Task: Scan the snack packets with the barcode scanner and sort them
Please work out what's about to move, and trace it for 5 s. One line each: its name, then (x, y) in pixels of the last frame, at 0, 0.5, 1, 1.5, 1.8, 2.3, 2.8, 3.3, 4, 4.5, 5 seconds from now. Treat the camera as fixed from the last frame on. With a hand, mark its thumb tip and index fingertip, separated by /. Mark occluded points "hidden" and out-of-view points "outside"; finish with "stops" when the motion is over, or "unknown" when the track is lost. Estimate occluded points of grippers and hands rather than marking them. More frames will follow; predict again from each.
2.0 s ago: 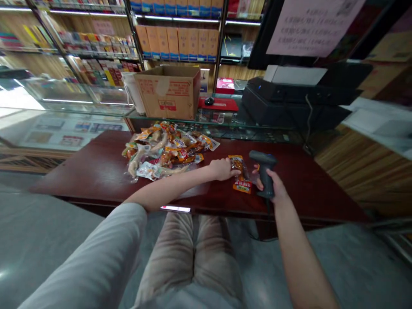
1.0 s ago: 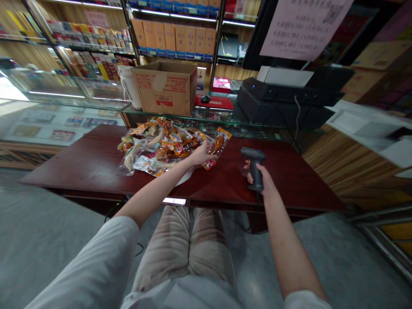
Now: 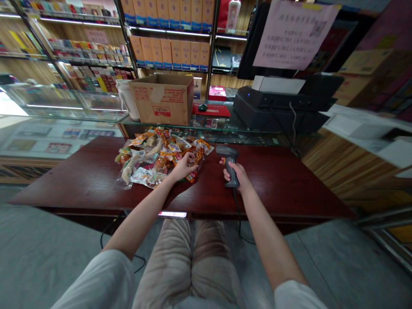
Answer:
black barcode scanner: (230, 163) (229, 163) (231, 163) (231, 163) (231, 164) (229, 165) (187, 158) (150, 152) (151, 154) (168, 146) (172, 153)
small clear packet with brown snack: hidden hidden hidden hidden hidden hidden hidden (194, 144) (192, 141) (204, 146) (209, 148)
left hand: (197, 166)/(194, 159) (198, 168)/(195, 160) (197, 166)/(195, 159) (172, 149)/(168, 143) (162, 150)/(157, 147) (167, 147)/(163, 142) (190, 156)/(193, 157) (154, 143)/(162, 150) (148, 144)/(164, 151) (170, 138)/(179, 145) (172, 145)/(185, 153)
right hand: (228, 162)/(223, 159) (227, 163)/(224, 159) (229, 163)/(225, 159) (230, 162)/(225, 159) (230, 163)/(225, 159) (231, 161)/(224, 160) (185, 165)/(188, 154) (187, 149)/(193, 143) (198, 138)/(202, 141) (210, 143)/(210, 144) (208, 146)/(210, 147)

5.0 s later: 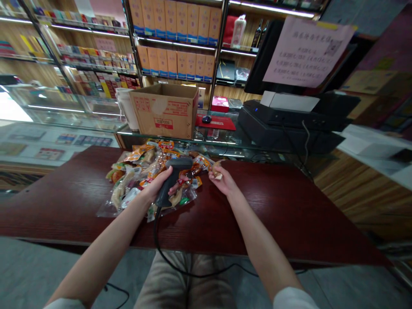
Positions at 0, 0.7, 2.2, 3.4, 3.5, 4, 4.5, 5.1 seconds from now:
black barcode scanner: (173, 176) (174, 177) (118, 159) (138, 163) (139, 163) (155, 156) (159, 146) (160, 134)
small clear packet with brown snack: (216, 171) (209, 171) (238, 177) (238, 177) (238, 177) (272, 182) (275, 184) (275, 184)
clear chicken foot packet with green mark: (177, 199) (177, 199) (177, 199) (177, 199) (177, 199) (177, 199) (177, 199) (210, 177)
left hand: (173, 167)/(187, 175) (174, 170)/(186, 178) (126, 156)/(124, 156) unknown
right hand: (214, 166)/(215, 167) (212, 170)/(209, 164) (212, 166)/(217, 153) (198, 161)/(200, 156) (213, 158)/(212, 153) (251, 171)/(253, 167) (203, 203)/(208, 178) (213, 185)/(221, 184)

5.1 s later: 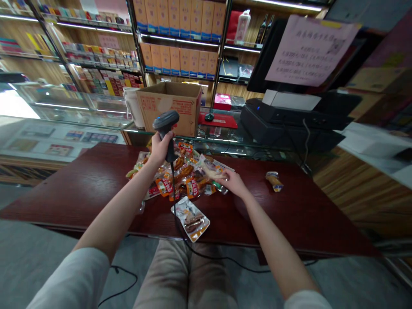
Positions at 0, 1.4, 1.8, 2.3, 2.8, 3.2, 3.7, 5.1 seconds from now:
black barcode scanner: (167, 131) (194, 161) (194, 162) (200, 170) (202, 170) (199, 167) (185, 158) hidden
clear chicken foot packet with green mark: (213, 173) (231, 159) (235, 167) (242, 164) (241, 164) (241, 163) (268, 169) (262, 166)
flat white snack packet with dark stripes: (222, 168) (222, 168) (222, 168) (222, 168) (222, 168) (222, 168) (222, 168) (237, 165)
left hand: (174, 131)/(172, 135) (195, 154)/(205, 163) (197, 155)/(206, 163) (203, 163)/(210, 174) (205, 165)/(211, 174) (203, 160)/(209, 171) (187, 147)/(194, 157) unknown
right hand: (215, 180)/(223, 179) (234, 171)/(239, 168) (248, 170)/(248, 172) (253, 169)/(257, 171) (252, 167)/(256, 170) (256, 167)/(258, 169) (261, 176)/(271, 173) (241, 172)/(245, 173)

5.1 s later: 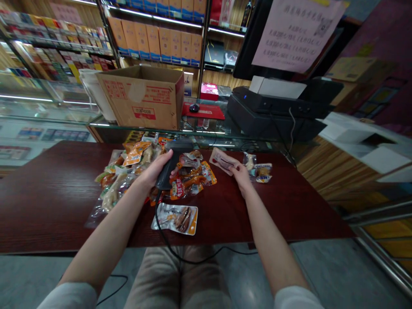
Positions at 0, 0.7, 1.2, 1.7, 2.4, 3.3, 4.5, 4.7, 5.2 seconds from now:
black barcode scanner: hidden (182, 165) (170, 159) (160, 153) (166, 159) (177, 164) (177, 164) (179, 165) (183, 168)
long orange snack packet with red label: (192, 180) (192, 180) (192, 180) (192, 180) (199, 176) (217, 166) (232, 174) (229, 175) (224, 175)
flat white snack packet with dark stripes: (223, 160) (220, 158) (229, 160) (240, 165) (250, 172) stops
right hand: (228, 166)/(233, 167) (221, 168)/(222, 160) (233, 164)/(239, 157) (237, 169)/(242, 162) (216, 169)/(220, 171) (228, 163)/(232, 158) (243, 155)/(232, 161) (231, 162)/(227, 160) (225, 164)/(222, 161)

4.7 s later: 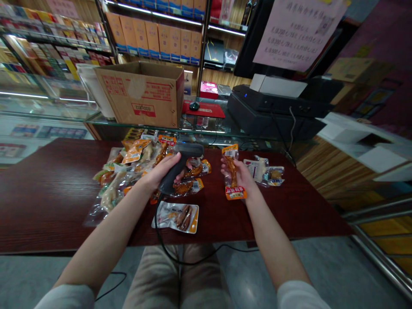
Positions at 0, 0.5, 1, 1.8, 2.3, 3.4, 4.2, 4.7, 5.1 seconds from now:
black barcode scanner: (180, 163) (184, 166) (184, 165) (154, 149) (154, 149) (189, 168) (158, 150) (154, 147) (155, 147)
long orange snack packet with red label: (232, 172) (228, 172) (230, 172) (255, 172) (253, 175) stops
long orange snack packet: hidden hidden (192, 169) (192, 169) hidden (213, 162) (238, 163) (234, 165) (234, 165)
left hand: (181, 153)/(193, 166) (186, 159)/(197, 170) (185, 157)/(197, 169) (154, 137)/(171, 147) (154, 136)/(169, 145) (190, 160)/(200, 173) (164, 142)/(166, 148) (155, 138)/(159, 140) (156, 139)/(160, 139)

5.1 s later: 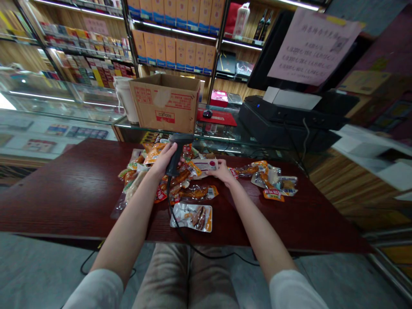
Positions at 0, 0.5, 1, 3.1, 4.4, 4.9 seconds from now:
black barcode scanner: (176, 150) (197, 162) (204, 169) (184, 158) (196, 166) (177, 152)
white snack packet with red dot: (207, 166) (228, 159) hidden (243, 168) stops
small clear snack packet: hidden hidden hidden (220, 157) (235, 157) (263, 169)
left hand: (179, 143)/(180, 143) (200, 156)/(202, 155) (210, 165)/(208, 170) (189, 147)/(189, 150) (203, 159)/(200, 161) (179, 143)/(182, 144)
right hand: (207, 172)/(215, 162) (224, 167)/(231, 159) unknown

